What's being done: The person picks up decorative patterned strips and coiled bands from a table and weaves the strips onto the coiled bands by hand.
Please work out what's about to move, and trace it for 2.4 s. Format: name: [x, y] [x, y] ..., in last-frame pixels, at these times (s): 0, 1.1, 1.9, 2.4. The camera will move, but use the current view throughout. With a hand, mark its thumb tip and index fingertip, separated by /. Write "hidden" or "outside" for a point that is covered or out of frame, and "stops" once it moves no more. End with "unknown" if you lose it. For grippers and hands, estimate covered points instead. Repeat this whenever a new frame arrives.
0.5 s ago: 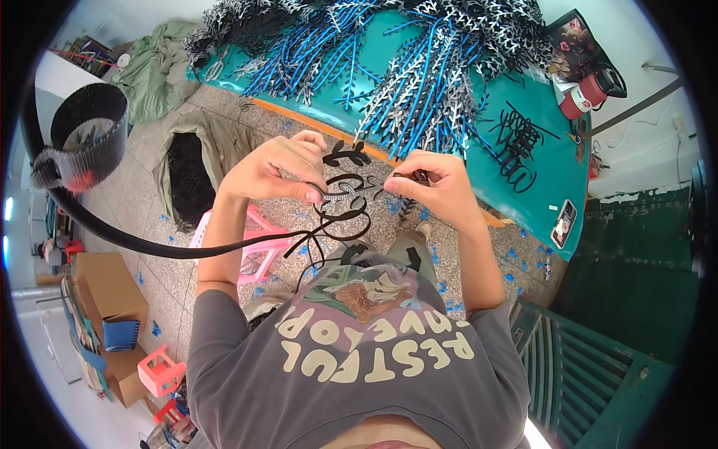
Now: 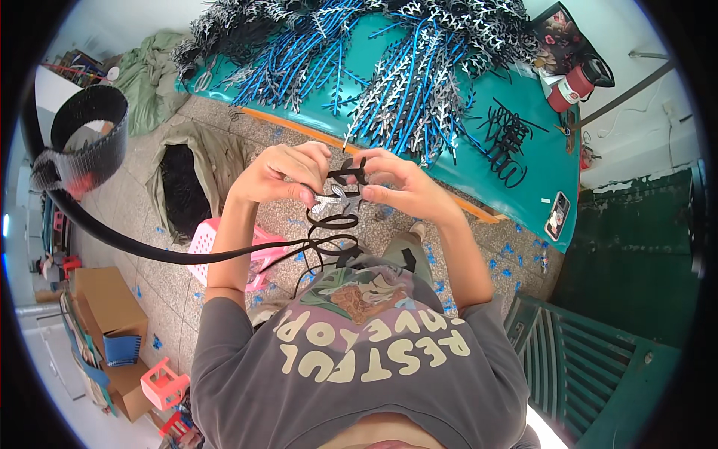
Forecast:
black coiled band: [335, 216] [338, 213] [343, 216] [351, 209]
silver leaf-patterned strip: [330, 202] [358, 197] [340, 192] [346, 183]
left hand: [311, 207]/[315, 198] [325, 198]/[327, 187] [314, 219]/[313, 206] [321, 210]/[322, 192]
right hand: [363, 193]/[356, 174] [385, 197]/[380, 195] [383, 197]/[387, 182] [372, 193]/[362, 184]

